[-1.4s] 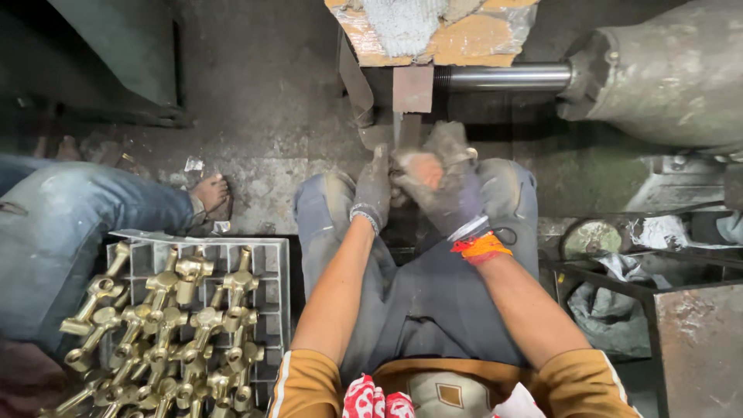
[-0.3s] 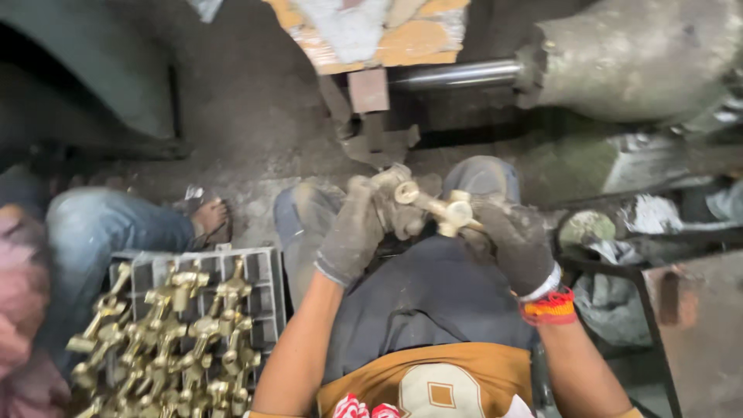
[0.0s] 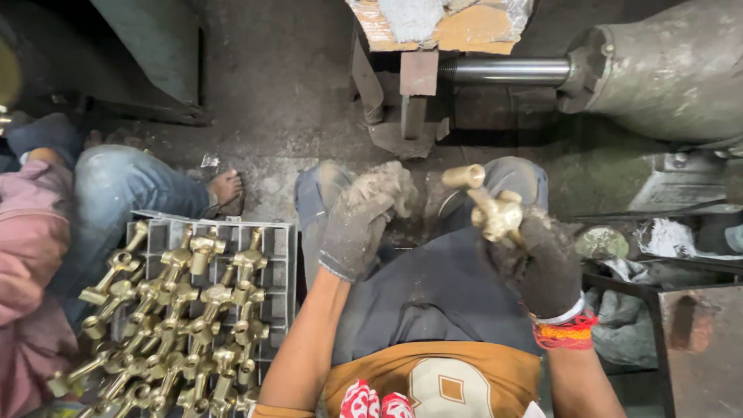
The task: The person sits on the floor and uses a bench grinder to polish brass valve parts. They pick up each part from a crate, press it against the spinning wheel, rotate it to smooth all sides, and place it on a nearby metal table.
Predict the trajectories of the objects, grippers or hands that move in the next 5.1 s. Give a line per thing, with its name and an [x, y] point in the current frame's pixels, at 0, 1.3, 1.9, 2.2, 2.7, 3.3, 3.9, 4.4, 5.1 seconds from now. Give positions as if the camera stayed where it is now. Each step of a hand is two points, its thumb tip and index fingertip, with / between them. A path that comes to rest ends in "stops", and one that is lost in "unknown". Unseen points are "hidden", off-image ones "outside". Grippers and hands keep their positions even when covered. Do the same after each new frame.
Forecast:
brass valve body: [497, 215] [480, 230] [453, 197] [434, 153] [424, 158] stops
frayed grey rag: [389, 188] [412, 186] [407, 190] [391, 175] [397, 183] [394, 174] [398, 168] [395, 171] [396, 180]
left hand: [388, 192]/[401, 182] [415, 182]/[426, 172] [401, 172]/[419, 174] [382, 140]/[406, 151] [380, 146]/[392, 160] [373, 142]/[393, 162] [372, 139]/[393, 163] [375, 136]/[393, 158] [378, 144]/[392, 157]
right hand: [494, 231]/[496, 219] [501, 247]/[490, 236] [483, 217]/[483, 198] [463, 157]/[464, 148] [443, 151]/[445, 147] [450, 154]/[451, 158] [454, 140]/[451, 147] [451, 158]/[448, 142] [449, 168]/[448, 140]

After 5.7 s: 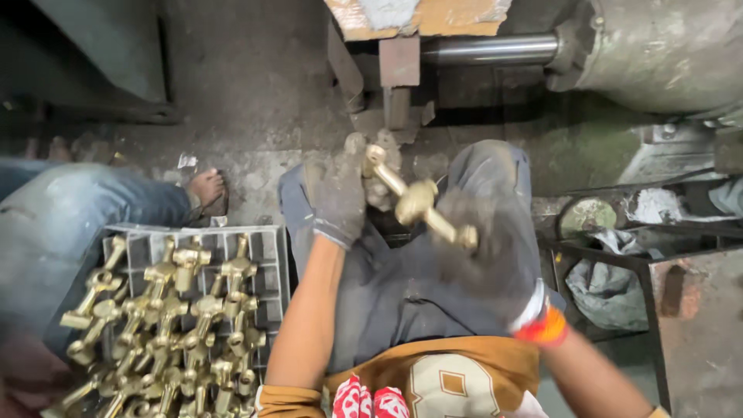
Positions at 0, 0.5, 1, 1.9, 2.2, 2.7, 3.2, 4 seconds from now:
brass valve body: [417, 201] [433, 273] [424, 173] [407, 149] [408, 148] [407, 155] [401, 152] [450, 287]
frayed grey rag: [381, 168] [427, 173] [378, 174] [375, 171] [375, 170] [377, 177] [371, 173] [457, 184]
left hand: [355, 149]/[369, 156] [393, 184]/[404, 156] [360, 142]/[385, 161] [354, 144]/[370, 162] [354, 141]/[363, 155] [360, 158]/[368, 163] [352, 142]/[371, 163] [421, 186]/[437, 171]
right hand: [438, 241]/[444, 219] [428, 335]/[429, 313] [460, 189]/[457, 175] [444, 151]/[435, 131] [446, 161]/[438, 133] [442, 160]/[436, 130] [429, 155]/[430, 146] [419, 372]/[447, 308]

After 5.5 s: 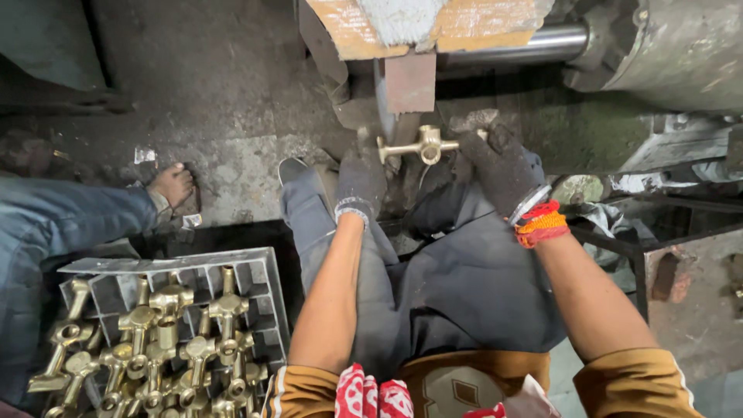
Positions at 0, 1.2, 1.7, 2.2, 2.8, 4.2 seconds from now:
brass valve body: [430, 146] [429, 136] [425, 139] [433, 139] [424, 130] [495, 338]
frayed grey rag: [392, 168] [386, 165] [388, 164] [394, 165] [386, 155] [500, 215]
left hand: [372, 139]/[369, 136] [360, 130]/[380, 139] [359, 121]/[384, 132] [363, 128]/[380, 145] [364, 130]/[381, 147] [443, 237]/[448, 205]
right hand: [468, 144]/[467, 141] [481, 151]/[469, 138] [474, 147]/[469, 130] [481, 147]/[473, 119] [476, 120]/[471, 136] outside/[471, 390]

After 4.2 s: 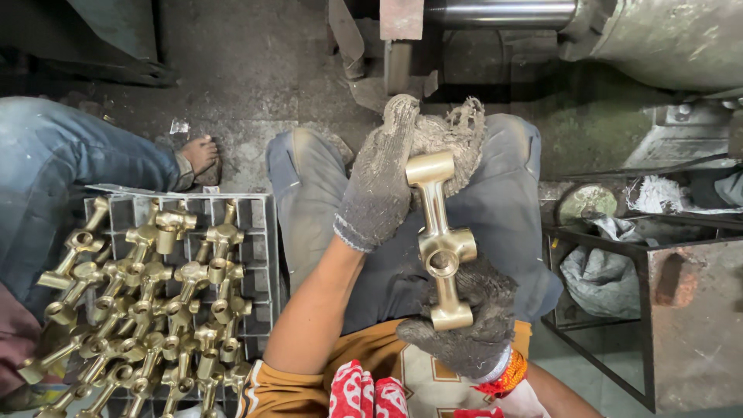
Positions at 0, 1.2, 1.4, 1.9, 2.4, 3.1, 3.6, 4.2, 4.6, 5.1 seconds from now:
brass valve body: [443, 248] [411, 110] [412, 116] [410, 117] [397, 128] [426, 253] [423, 248] [412, 121] [412, 117] [417, 110]
frayed grey rag: [453, 142] [374, 137] [378, 140] [376, 141] [357, 139] [444, 147] [439, 143] [367, 142] [376, 134] [350, 88]
left hand: [407, 169]/[406, 125] [356, 92]/[376, 120] [364, 101]/[370, 115] [349, 99]/[373, 124] [329, 87]/[361, 116] [411, 155]/[403, 113] [405, 154]/[402, 115] [353, 96]/[372, 121] [354, 96]/[375, 127] [360, 110]/[365, 97]
right hand: [401, 324]/[416, 291] [443, 106]/[448, 101] [440, 108]/[448, 105] [445, 125]/[439, 103] [435, 147]/[434, 140] [388, 327]/[413, 289] [383, 317]/[417, 280] [444, 128]/[440, 115] [447, 111]/[447, 108] [450, 106]/[451, 108]

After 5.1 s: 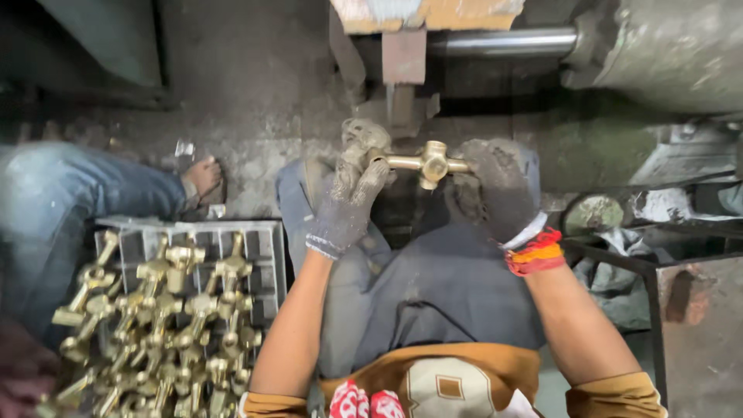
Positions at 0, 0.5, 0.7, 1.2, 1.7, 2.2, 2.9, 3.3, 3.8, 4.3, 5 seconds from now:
brass valve body: [433, 165] [422, 142] [426, 144] [420, 151] [420, 147] [420, 148] [417, 152] [443, 279] [447, 318] [435, 299] [435, 267]
frayed grey rag: [365, 142] [361, 135] [366, 140] [368, 153] [370, 165] [376, 172] [379, 176] [429, 170] [459, 197] [449, 182] [407, 166]
left hand: [375, 165]/[379, 149] [370, 155]/[368, 139] [376, 151]/[373, 140] [374, 146]/[378, 150] [376, 157]/[369, 136] [370, 169]/[363, 139] [363, 142]/[372, 165] [395, 196]/[406, 167] [431, 224]/[439, 191] [425, 212]/[427, 175] [377, 195]/[386, 173]
right hand: [466, 163]/[467, 163] [454, 147]/[450, 146] [457, 149]/[453, 145] [452, 146]/[449, 155] [452, 136]/[447, 146] [443, 154]/[436, 141] [445, 161]/[443, 147] [429, 341]/[441, 314] [416, 398]/[420, 372] [404, 368]/[409, 340] [457, 302]/[453, 282]

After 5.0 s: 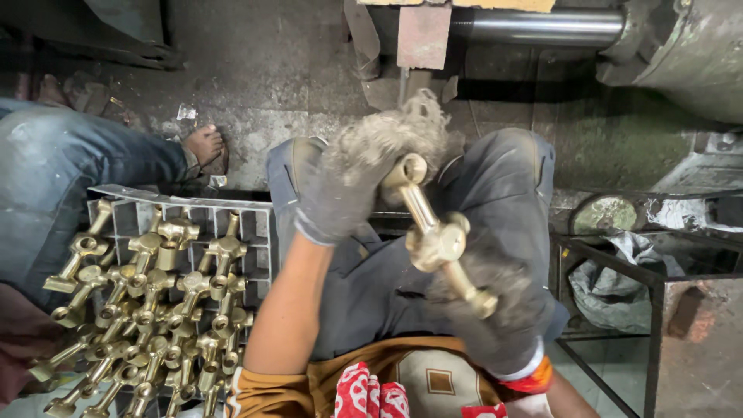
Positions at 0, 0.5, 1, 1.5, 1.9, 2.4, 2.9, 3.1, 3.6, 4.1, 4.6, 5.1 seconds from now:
brass valve body: [438, 243] [427, 123] [431, 119] [429, 123] [432, 127] [433, 122] [431, 124] [432, 122] [430, 122] [428, 126] [437, 124] [408, 179]
frayed grey rag: [416, 130] [381, 142] [386, 140] [386, 143] hidden hidden hidden hidden [382, 144] [384, 151] [392, 146] [368, 124]
left hand: [381, 161]/[392, 137] [364, 117]/[374, 103] [366, 104]/[381, 125] [361, 97]/[369, 110] [369, 132]/[369, 103] [378, 115]/[373, 109] [378, 131]/[374, 101] [381, 134]/[373, 95] [367, 100]/[384, 123] [368, 106]/[383, 119] [372, 109]/[386, 128] [338, 111]/[366, 119]
right hand: [459, 282]/[456, 260] [474, 141]/[465, 123] [470, 113]/[461, 118] [473, 112]/[460, 122] [474, 114]/[457, 135] [471, 134]/[466, 124] [466, 116]/[459, 123] [467, 117]/[458, 118] [475, 141]/[469, 121] [478, 137]/[469, 134] [483, 121]/[479, 123] [427, 251]/[446, 217]

